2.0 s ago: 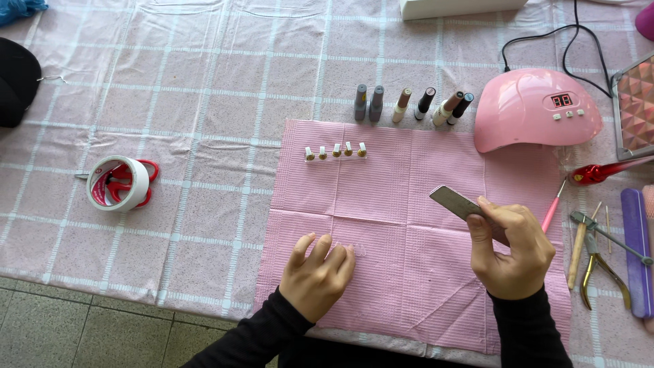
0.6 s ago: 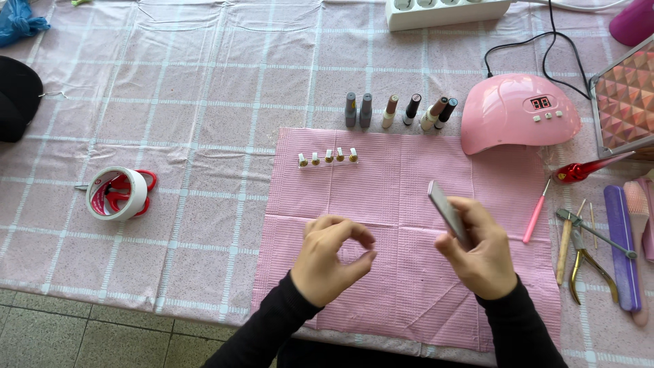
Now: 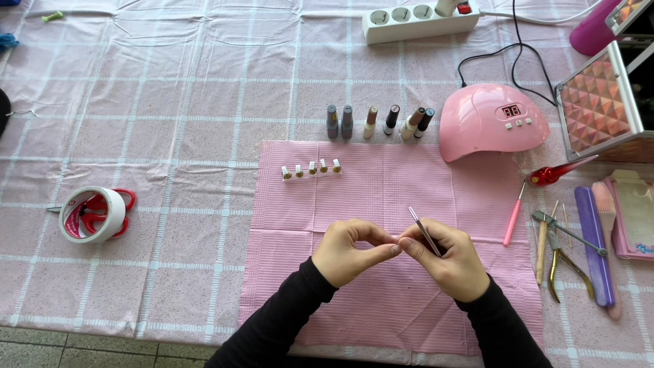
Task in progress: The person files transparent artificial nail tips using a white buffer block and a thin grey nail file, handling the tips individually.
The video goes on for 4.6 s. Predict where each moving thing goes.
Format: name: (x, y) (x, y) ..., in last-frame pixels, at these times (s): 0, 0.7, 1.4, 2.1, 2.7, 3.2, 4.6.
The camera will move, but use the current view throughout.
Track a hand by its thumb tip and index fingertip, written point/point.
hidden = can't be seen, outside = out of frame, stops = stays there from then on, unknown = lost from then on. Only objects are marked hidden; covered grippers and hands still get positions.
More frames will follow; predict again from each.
grey and white nail file buffer: (426, 233) (409, 234) (405, 240) (411, 236) stops
left hand: (401, 249)/(398, 246) (395, 237)/(399, 235) (395, 248)/(397, 250) (391, 240)/(387, 247) (397, 248)/(398, 247) (395, 242)/(393, 248) (401, 247)/(401, 249)
right hand: (401, 242)/(399, 244) (410, 246)/(404, 229) (417, 250)/(408, 237) (421, 244)/(415, 237) stops

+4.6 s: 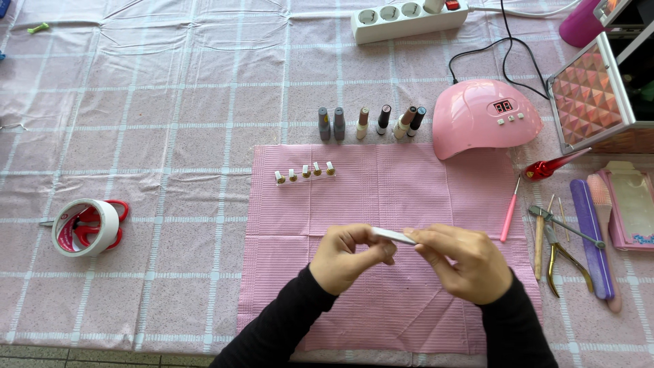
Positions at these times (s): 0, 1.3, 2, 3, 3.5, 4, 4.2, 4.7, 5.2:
grey and white nail file buffer: (406, 240) (422, 237) (421, 233) (435, 244) (435, 237) (403, 239) (408, 231) (415, 229) (396, 234)
transparent artificial nail tip: hidden (389, 239) (387, 244) (403, 258) (402, 249) (385, 238) (378, 234) (373, 226) (376, 235)
left hand: (394, 248)/(395, 250) (386, 241)/(384, 245) (387, 246)/(382, 254) (403, 266)/(401, 264) (400, 252)/(403, 250) (385, 241)/(381, 243) (379, 237)/(376, 234) (371, 230)/(370, 229) (379, 238)/(374, 240)
right hand: (417, 249)/(408, 239) (434, 248)/(427, 237) (431, 244)/(424, 238) (407, 257)/(404, 259) (411, 250)/(407, 255) (410, 243)/(409, 223) (416, 236)/(417, 222) (422, 235)/(426, 222) (401, 240)/(405, 230)

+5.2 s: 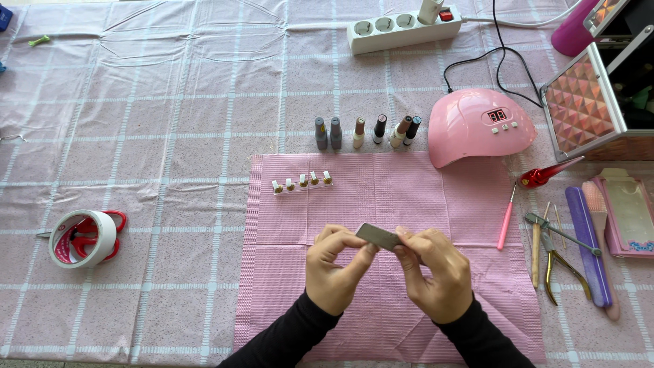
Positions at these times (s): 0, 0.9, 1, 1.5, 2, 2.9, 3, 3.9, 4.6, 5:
grey and white nail file buffer: (391, 242) (392, 243) (392, 243) (393, 241) (390, 237) (389, 240) (390, 240) (414, 226) stops
transparent artificial nail tip: (372, 243) (372, 243) (373, 243) (376, 242) (382, 242) hidden hidden (320, 258) (323, 270) (324, 277)
left hand: (375, 246)/(370, 248) (372, 243)/(370, 246) (373, 244)/(371, 248) (376, 244)/(374, 247) (381, 246)/(384, 252) (380, 245)/(386, 249) (382, 246)/(386, 250) (317, 259)/(313, 267) (313, 282)/(323, 299) (337, 289)/(321, 272)
right hand: (397, 248)/(401, 238) (399, 247)/(403, 237) (400, 247)/(402, 236) (400, 245)/(405, 236) (399, 243)/(402, 230) (397, 245)/(399, 234) (398, 244)/(401, 233) (418, 230)/(423, 223) stops

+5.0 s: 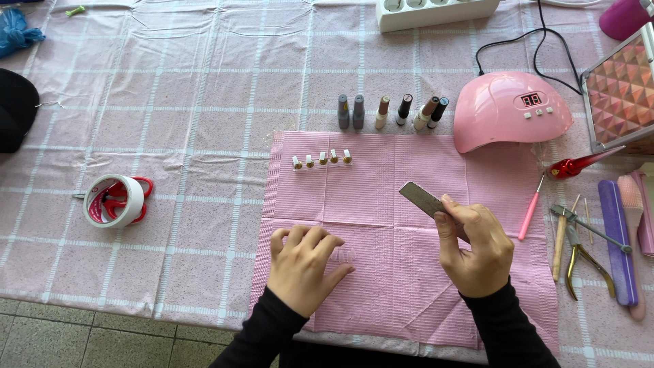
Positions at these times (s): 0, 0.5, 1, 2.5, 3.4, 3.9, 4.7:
grey and white nail file buffer: (434, 209) (434, 209) (449, 222) (410, 227) (408, 217) (406, 214) (409, 212)
transparent artificial nail tip: hidden hidden (401, 248) hidden (398, 215) (400, 217) (374, 196)
left hand: (353, 267)/(339, 249) (360, 263)/(350, 253) (403, 250)/(399, 221) (403, 230)/(405, 229) (396, 219)/(398, 215) (397, 220)/(396, 221) (372, 201)/(373, 201)
right hand: (441, 212)/(446, 204) (439, 213)/(445, 205) (432, 241)/(431, 201) (422, 238)/(407, 212) (412, 231)/(405, 201) (411, 230)/(405, 199) (415, 230)/(410, 196)

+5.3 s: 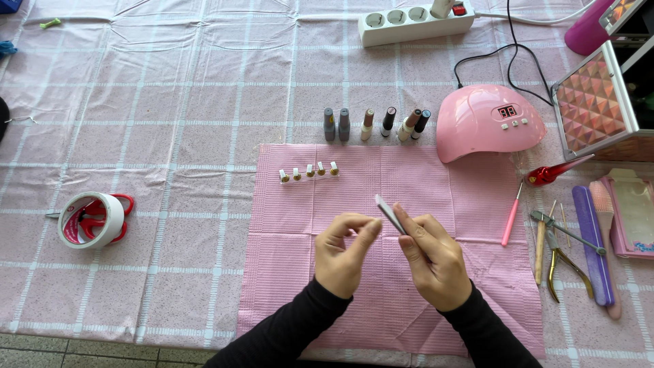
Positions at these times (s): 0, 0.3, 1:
transparent artificial nail tip: (381, 220) (363, 208) (384, 221)
left hand: (378, 225)/(379, 224) (361, 213)/(363, 212) (381, 227)/(380, 227)

